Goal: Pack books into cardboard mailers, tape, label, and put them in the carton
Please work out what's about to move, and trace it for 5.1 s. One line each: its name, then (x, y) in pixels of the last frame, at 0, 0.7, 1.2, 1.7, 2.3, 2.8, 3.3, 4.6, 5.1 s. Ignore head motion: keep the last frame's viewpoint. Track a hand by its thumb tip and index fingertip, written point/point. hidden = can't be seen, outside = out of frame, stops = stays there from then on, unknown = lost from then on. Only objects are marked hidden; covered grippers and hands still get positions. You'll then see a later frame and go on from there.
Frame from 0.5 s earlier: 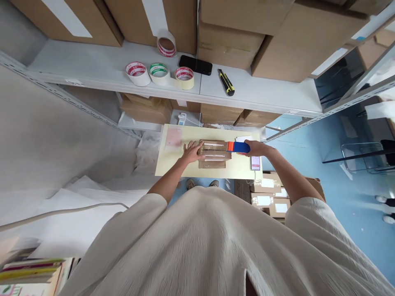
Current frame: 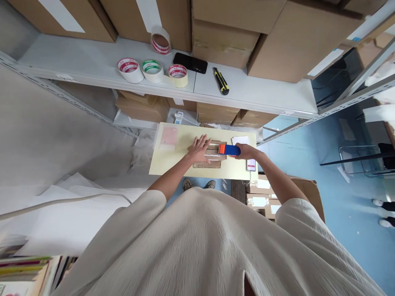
small cardboard mailer box: (209, 154) (209, 152) (209, 151) (210, 153) (208, 153) (209, 134) (205, 149) (207, 145) (209, 146)
blue and orange tape dispenser: (229, 150) (243, 150) (232, 151) (230, 151) (236, 152) (239, 155) stops
left hand: (209, 162)/(210, 139) (205, 160)/(207, 140) (205, 159)/(208, 140) (207, 161)/(209, 141) (201, 148)/(196, 137) (195, 137)/(194, 137) (193, 149)/(190, 143) (199, 155)/(204, 153) (199, 154)/(200, 142)
right hand: (236, 159)/(234, 150) (253, 158)/(249, 150) (241, 157)/(237, 149) (232, 157)/(237, 152) (225, 147)/(227, 144) (221, 145)/(224, 139) (218, 146)/(221, 146) (215, 151)/(217, 152) (215, 153)/(219, 146)

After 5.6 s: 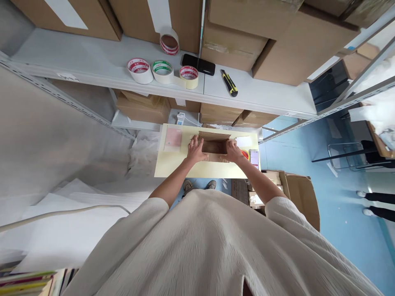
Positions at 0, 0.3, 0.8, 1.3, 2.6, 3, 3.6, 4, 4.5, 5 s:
thin pink book: (173, 139) (173, 139) (173, 139) (173, 139) (175, 136) (179, 131) (188, 119) (216, 141) (213, 146) (213, 146)
left hand: (208, 156)/(203, 140) (209, 158)/(204, 141) (195, 142)/(198, 137) (166, 144)/(160, 138) (173, 141)/(169, 138) unknown
right hand: (217, 156)/(224, 142) (219, 160)/(222, 139) (219, 158)/(222, 136) (220, 158)/(223, 136) (217, 158)/(222, 137) (217, 159)/(222, 137) (217, 157)/(222, 136) (217, 156)/(226, 136) (226, 147)/(235, 135) (224, 141)/(223, 143)

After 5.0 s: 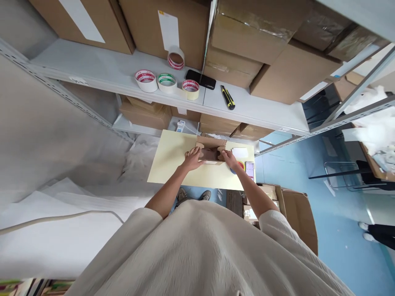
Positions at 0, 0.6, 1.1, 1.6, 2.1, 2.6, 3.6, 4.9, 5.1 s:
blue and orange tape dispenser: (239, 165) (239, 165) (237, 165) (234, 164) (238, 154) (223, 150) (214, 149) stops
left hand: (205, 162)/(203, 149) (201, 155)/(200, 142) (207, 161)/(209, 150) (205, 159)/(207, 150) (206, 160)/(209, 150) (205, 159)/(209, 151) (201, 148)/(196, 141) (194, 152)/(190, 149) (194, 152)/(192, 150)
right hand: (220, 150)/(219, 152) (221, 153)/(222, 142) (226, 159)/(228, 153) (230, 168)/(233, 166) (237, 154)/(239, 157) (223, 159)/(226, 151) (216, 159)/(219, 150) (222, 157)/(221, 150) (222, 157)/(220, 150)

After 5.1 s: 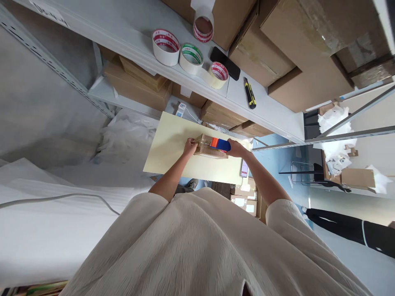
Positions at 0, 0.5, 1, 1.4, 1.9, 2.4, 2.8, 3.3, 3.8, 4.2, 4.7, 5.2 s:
blue and orange tape dispenser: (220, 145) (220, 145) (218, 145) (223, 145) (243, 153) (233, 153) (229, 151) (230, 154) (233, 159) (236, 161) (236, 161) (234, 159)
left hand: (197, 144)/(194, 141) (200, 147)/(202, 134) (209, 150)/(205, 134) (208, 150)/(204, 134) (208, 150)/(203, 134) (206, 151)/(201, 133) (205, 152)/(199, 133) (205, 152)/(200, 134) (206, 150)/(200, 135) (200, 154)/(194, 139) (201, 155)/(204, 146) (209, 162)/(213, 152)
right hand: (228, 154)/(226, 146) (227, 154)/(226, 146) (227, 153)/(224, 146) (231, 154)/(228, 147) (249, 161)/(246, 154) (239, 160)/(236, 153) (234, 158)/(232, 150) (230, 161)/(232, 154) (232, 164)/(232, 160) (225, 161)/(226, 149) (224, 159)/(223, 150) (231, 165)/(231, 161)

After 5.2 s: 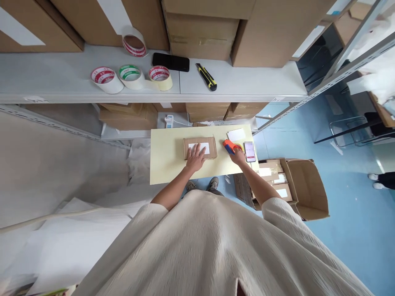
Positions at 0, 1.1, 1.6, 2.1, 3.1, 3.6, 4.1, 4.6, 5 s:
blue and orange tape dispenser: (232, 147) (232, 144) (224, 153) (238, 158) (226, 161) (224, 161) (222, 162) (226, 163) (223, 159)
left hand: (205, 159)/(206, 148) (220, 135)/(219, 136) (215, 148)/(212, 141) (222, 142)/(219, 133) (215, 145)/(215, 140) (217, 147)/(216, 145) (217, 146)/(216, 144) (216, 155)/(218, 144) (220, 149)/(219, 137)
right hand: (231, 154)/(231, 150) (232, 153)/(234, 148) (226, 164)/(229, 157) (234, 165)/(242, 163) (224, 166)/(225, 164) (222, 167)/(222, 165) (222, 168)/(221, 165) (226, 168)/(225, 167) (224, 164)/(222, 164)

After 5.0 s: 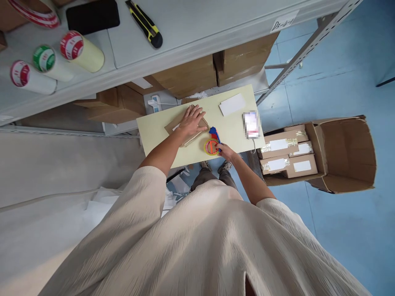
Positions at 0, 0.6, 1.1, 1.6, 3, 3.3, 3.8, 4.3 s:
left hand: (208, 130)/(207, 113) (198, 108)/(189, 97) (201, 144)/(201, 124) (208, 133)/(202, 116) (211, 136)/(204, 114) (211, 130)/(202, 109) (210, 116)/(199, 101) (201, 137)/(205, 122)
right hand: (214, 147)/(215, 146) (218, 153)/(218, 150) (217, 152)/(217, 150) (217, 150)/(219, 149) (218, 142)/(220, 141) (221, 145)/(223, 144) (218, 144)/(220, 143) (217, 143)/(220, 142)

